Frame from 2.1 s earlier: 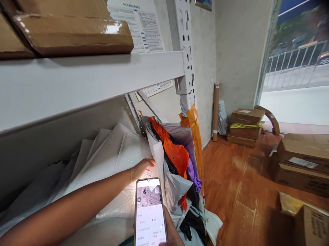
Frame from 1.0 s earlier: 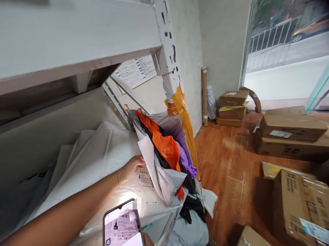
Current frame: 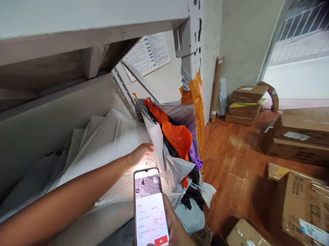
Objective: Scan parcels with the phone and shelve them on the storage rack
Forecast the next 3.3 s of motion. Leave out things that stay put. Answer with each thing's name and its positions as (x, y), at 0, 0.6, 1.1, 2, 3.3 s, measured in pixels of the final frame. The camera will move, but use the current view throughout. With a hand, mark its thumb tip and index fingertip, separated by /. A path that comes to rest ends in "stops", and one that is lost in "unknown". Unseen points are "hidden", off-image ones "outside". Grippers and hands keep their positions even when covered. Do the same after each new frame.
smartphone: (151, 208) (149, 197) (149, 196) (149, 200) (149, 199)
right hand: outside/(149, 193) (160, 242)/(150, 184) outside/(153, 183) (151, 245)/(150, 186) (159, 233)/(151, 185)

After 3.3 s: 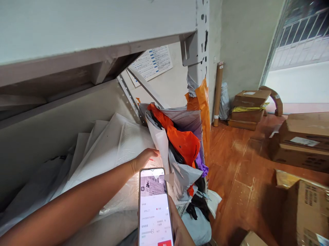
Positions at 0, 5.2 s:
white plastic mailer: (164, 154) (135, 150)
left hand: (157, 156)/(164, 158) (154, 148)/(161, 145)

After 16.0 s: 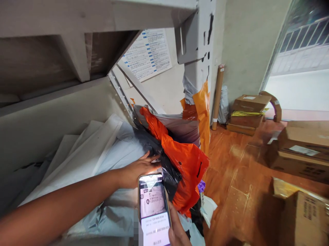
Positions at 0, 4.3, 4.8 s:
smartphone: (154, 212) (148, 212) hidden
black plastic mailer: (160, 163) (128, 171) (128, 172)
right hand: (171, 227)/(159, 196) outside/(148, 188) unknown

